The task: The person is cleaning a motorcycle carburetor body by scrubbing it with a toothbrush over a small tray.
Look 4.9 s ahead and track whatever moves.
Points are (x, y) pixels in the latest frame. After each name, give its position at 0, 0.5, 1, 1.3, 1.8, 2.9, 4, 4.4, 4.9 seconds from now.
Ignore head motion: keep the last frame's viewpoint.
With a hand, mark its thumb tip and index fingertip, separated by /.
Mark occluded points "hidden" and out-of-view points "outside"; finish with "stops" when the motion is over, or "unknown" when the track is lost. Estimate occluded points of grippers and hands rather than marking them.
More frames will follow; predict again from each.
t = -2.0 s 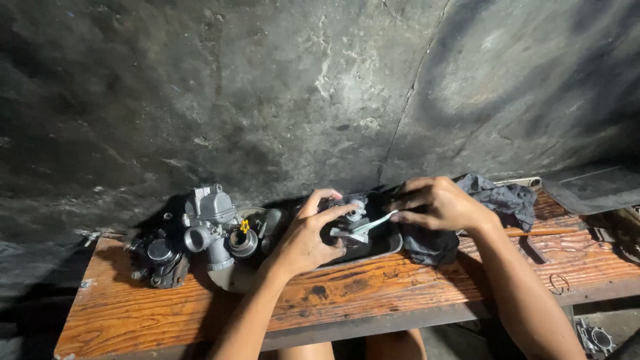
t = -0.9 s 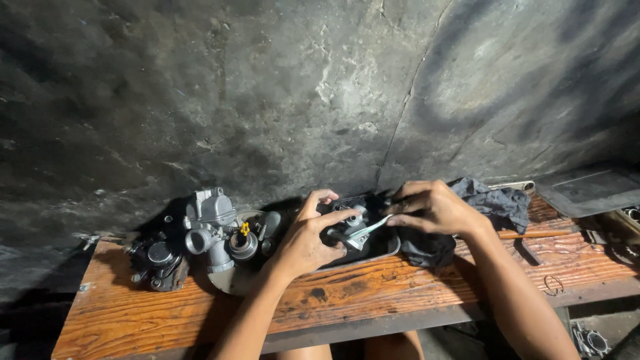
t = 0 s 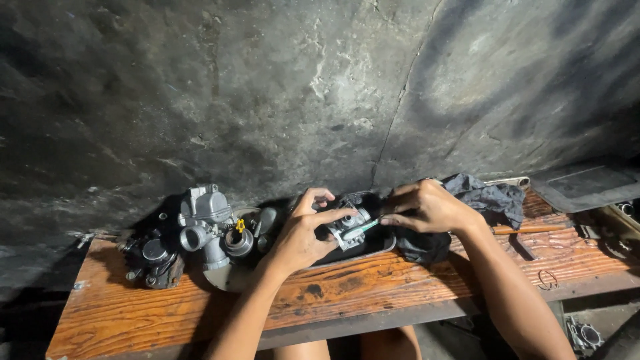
green and white toothbrush: (374, 223) (378, 223) (388, 207) (383, 203) (380, 222) (382, 223) (382, 215) (383, 206) (381, 219)
left hand: (331, 239)/(353, 211) (329, 238)/(351, 209) (327, 238)/(351, 210) (326, 238)/(351, 210) (324, 237)/(350, 209) (343, 251)/(357, 216) (332, 243)/(345, 211) (328, 237)/(341, 210) (344, 239)/(351, 220)
right hand: (383, 224)/(392, 222) (385, 223)/(390, 220) (399, 208)/(404, 210) (395, 206)/(400, 208) (390, 223)/(391, 220) (388, 224)/(393, 218) (394, 213)/(400, 209) (394, 207)/(401, 204) (393, 218)/(397, 213)

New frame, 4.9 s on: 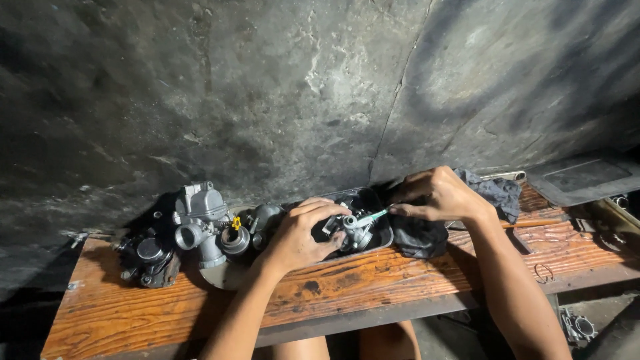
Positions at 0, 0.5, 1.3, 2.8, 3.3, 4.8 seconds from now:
left hand: (343, 234)/(349, 215) (346, 227)/(347, 215) (350, 221)/(346, 209) (336, 210)/(339, 201) (337, 212)/(342, 202) (337, 216)/(347, 207)
right hand: (392, 213)/(395, 207) (392, 215)/(395, 210) (399, 219)/(411, 213) (390, 214)/(411, 215) (388, 204)/(408, 204) (382, 210)/(387, 204)

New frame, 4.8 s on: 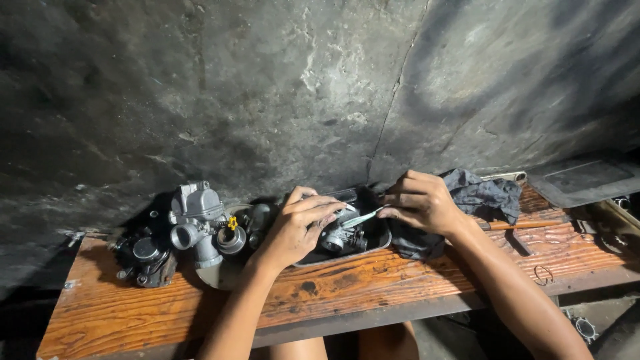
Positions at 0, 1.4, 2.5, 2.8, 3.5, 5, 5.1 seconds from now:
green and white toothbrush: (371, 215) (371, 198) (364, 207) (385, 216) (379, 206) (356, 227) (364, 232)
right hand: (378, 211)/(383, 205) (384, 199)/(399, 203) (377, 209)/(391, 215) (395, 215)/(403, 209) (394, 209)/(401, 211) (370, 231)/(387, 232) (378, 235)/(391, 232)

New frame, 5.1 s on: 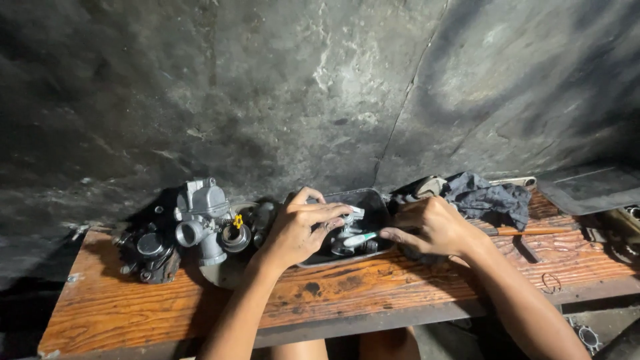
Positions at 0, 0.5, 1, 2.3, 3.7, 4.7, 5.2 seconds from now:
green and white toothbrush: (372, 235) (380, 220) (392, 224) (374, 222) (384, 211) (381, 217) (378, 215)
right hand: (386, 238)/(399, 236) (392, 223)/(406, 223) (405, 226)/(416, 224) (384, 227)/(402, 223) (403, 212)/(412, 211) (398, 217)/(412, 216) (398, 212)/(409, 216)

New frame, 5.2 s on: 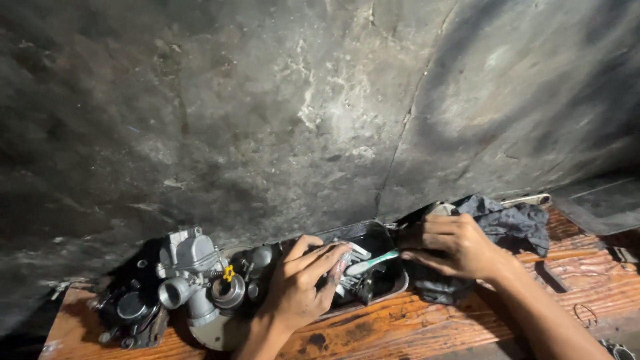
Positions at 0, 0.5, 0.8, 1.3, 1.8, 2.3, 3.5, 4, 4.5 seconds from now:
green and white toothbrush: (384, 257) (391, 255) (392, 258) (382, 261) (390, 273) (388, 272) (395, 260) (396, 241) (405, 251)
left hand: (342, 260)/(350, 245) (346, 263)/(351, 248) (345, 266)/(351, 249) (348, 266)/(351, 250) (356, 272)/(353, 255) (358, 276)/(347, 262) (349, 264)/(343, 249) stops
right hand: (406, 253)/(418, 256) (412, 251)/(430, 255) (411, 256)/(430, 257) (397, 263)/(395, 259) (406, 276)/(399, 266) (405, 271)/(400, 262) (415, 264)/(408, 250) (415, 245)/(418, 241) (425, 252)/(430, 246)

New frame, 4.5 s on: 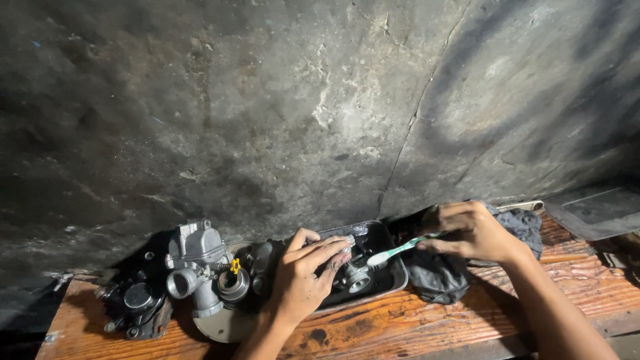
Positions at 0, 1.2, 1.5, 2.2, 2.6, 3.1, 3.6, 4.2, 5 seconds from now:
green and white toothbrush: (404, 247) (388, 245) (385, 250) (384, 247) (390, 254) (393, 246) (391, 238) (388, 239) (393, 242)
left hand: (349, 255)/(350, 240) (344, 252)/(344, 240) (340, 252)/(342, 239) (345, 254)/(344, 243) (350, 256)/(342, 247) (355, 257)/(340, 253) (362, 265)/(352, 248) (347, 264)/(342, 250) (335, 266)/(345, 249)
right hand: (424, 248)/(428, 243) (407, 249)/(399, 240) (402, 252)/(395, 240) (403, 248)/(398, 239) (408, 258)/(398, 246) (409, 249)/(402, 240) (411, 241)/(416, 238) (408, 241)/(405, 231) (412, 246)/(410, 239)

